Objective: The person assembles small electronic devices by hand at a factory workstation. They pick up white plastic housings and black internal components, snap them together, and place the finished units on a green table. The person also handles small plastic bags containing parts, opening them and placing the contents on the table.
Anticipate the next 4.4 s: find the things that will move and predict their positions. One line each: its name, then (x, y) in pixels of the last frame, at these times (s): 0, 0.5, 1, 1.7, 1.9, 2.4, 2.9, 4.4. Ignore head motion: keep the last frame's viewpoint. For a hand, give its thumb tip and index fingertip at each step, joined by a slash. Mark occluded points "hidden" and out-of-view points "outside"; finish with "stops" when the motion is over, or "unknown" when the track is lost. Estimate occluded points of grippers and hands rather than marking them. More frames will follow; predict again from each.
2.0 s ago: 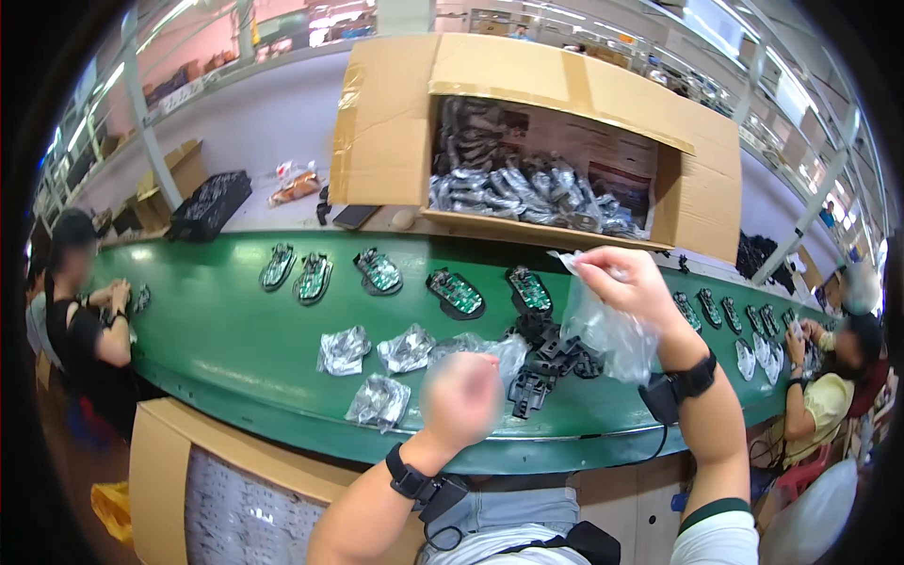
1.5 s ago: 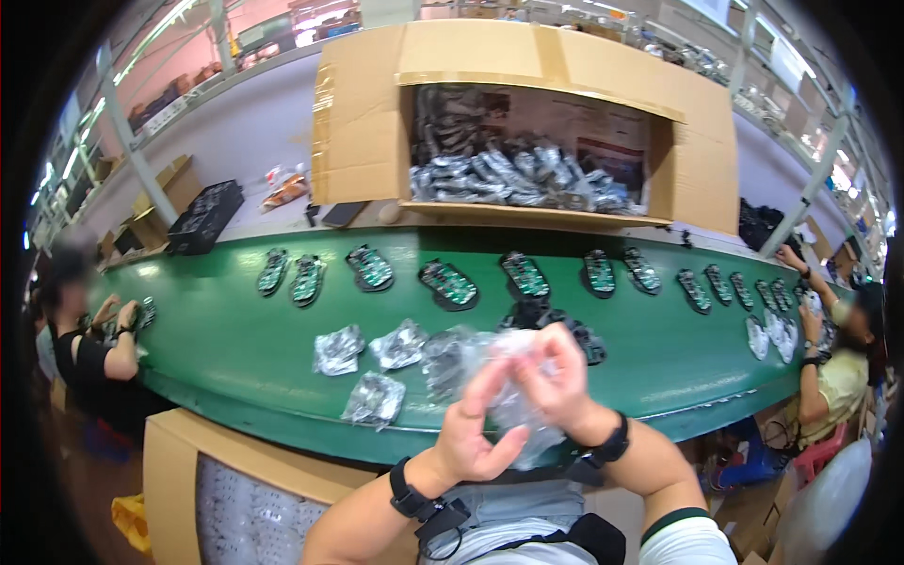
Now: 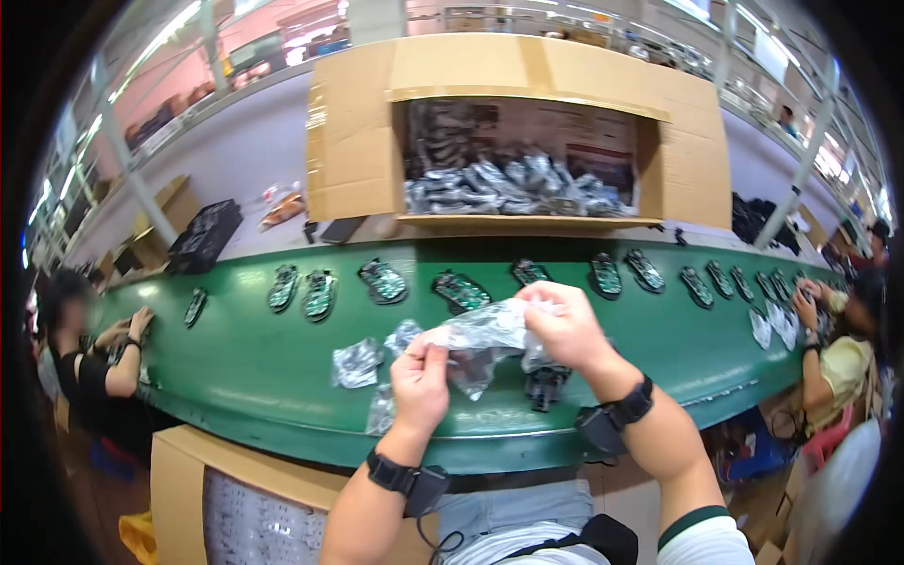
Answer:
crumpled empty clear plastic bags: (538, 336) (530, 389) (564, 372) (542, 378) (534, 389) (526, 387) (550, 372) (505, 453)
clear plastic parts bag: (477, 339) (475, 360) (496, 346) hidden hidden hidden hidden hidden
clear plastic parts bag: (404, 338) (404, 338) (404, 338) (428, 344) (439, 333) (468, 342) (495, 342) hidden
clear plastic parts bag: (381, 410) (381, 410) (381, 410) (381, 410) (381, 410) (381, 410) hidden (441, 404)
left hand: (443, 342)/(456, 334) (443, 338)/(438, 327) (465, 358)/(469, 344) (430, 358)/(422, 333) (435, 338)/(435, 335) (427, 326)/(430, 319) (454, 351)/(446, 331) (451, 415)/(446, 357)
right hand: (516, 312)/(509, 310) (501, 385)/(491, 346) (546, 326)/(534, 308) (539, 363)/(534, 359) (506, 382)/(510, 363) (511, 342)/(500, 350) (543, 311)/(526, 332) (521, 470)/(503, 462)

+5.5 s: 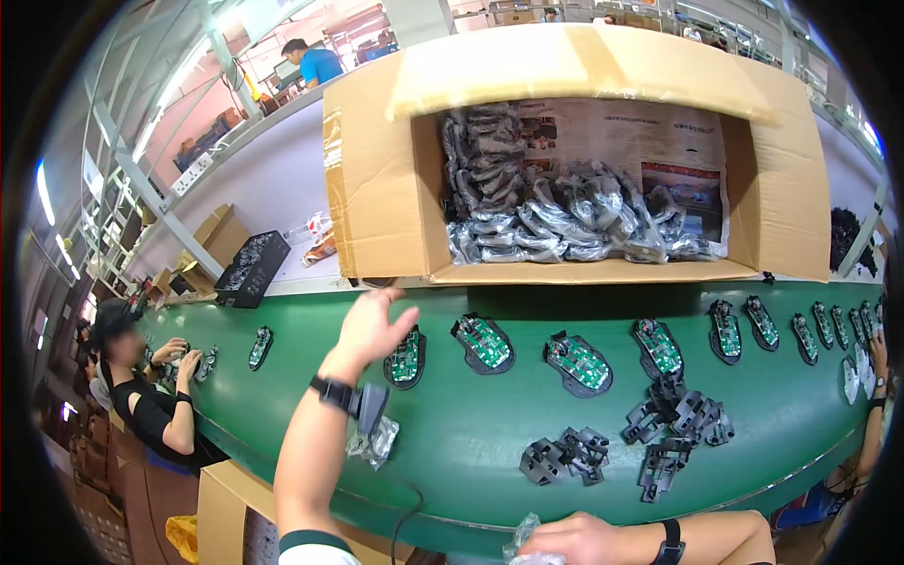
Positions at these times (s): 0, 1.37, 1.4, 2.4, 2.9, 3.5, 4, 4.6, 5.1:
crumpled empty clear plastic bags: (528, 545) (562, 474) (562, 471) (640, 411) (671, 398) (666, 415) (504, 486) (485, 514) (513, 477)
clear plastic parts bag: (304, 471) (304, 471) (304, 471) (304, 471) (304, 471) (304, 471) (304, 471) (415, 444) (455, 443)
clear plastic parts bag: (374, 442) (523, 430) (523, 430) (595, 404) (630, 414) (599, 411) hidden hidden hidden
left hand: (415, 314)/(396, 295) (478, 445)/(486, 428) (479, 445)/(488, 430) (481, 434)/(483, 428) (490, 447)/(493, 443) (498, 457)/(500, 448) (511, 493)/(513, 477) (422, 422)/(410, 403) (423, 408)/(429, 390)
right hand: outside/(522, 557) (556, 443)/(559, 439) (556, 442)/(561, 437) (623, 390)/(644, 380) (643, 375)/(652, 360) (642, 377)/(656, 380) (479, 501)/(488, 481) (458, 534)/(476, 500) (496, 461)/(497, 448)

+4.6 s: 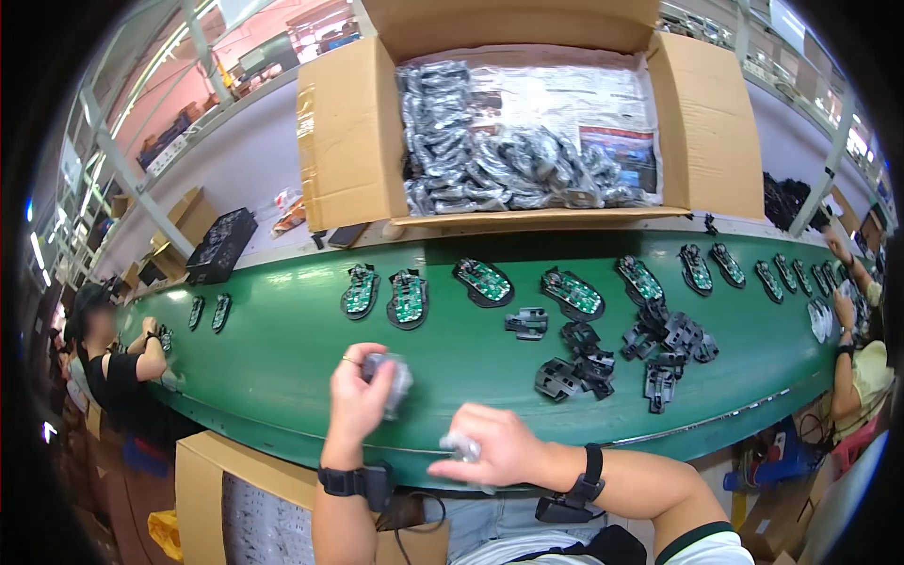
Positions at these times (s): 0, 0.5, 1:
crumpled empty clear plastic bags: (463, 452) (486, 411) (496, 407)
clear plastic parts bag: (387, 381) (426, 363) (442, 371)
left hand: (392, 368)/(379, 351) (393, 350)/(397, 336) (425, 367)/(405, 336)
right hand: (438, 475)/(452, 439) (468, 394)/(467, 383) (481, 385)/(478, 374)

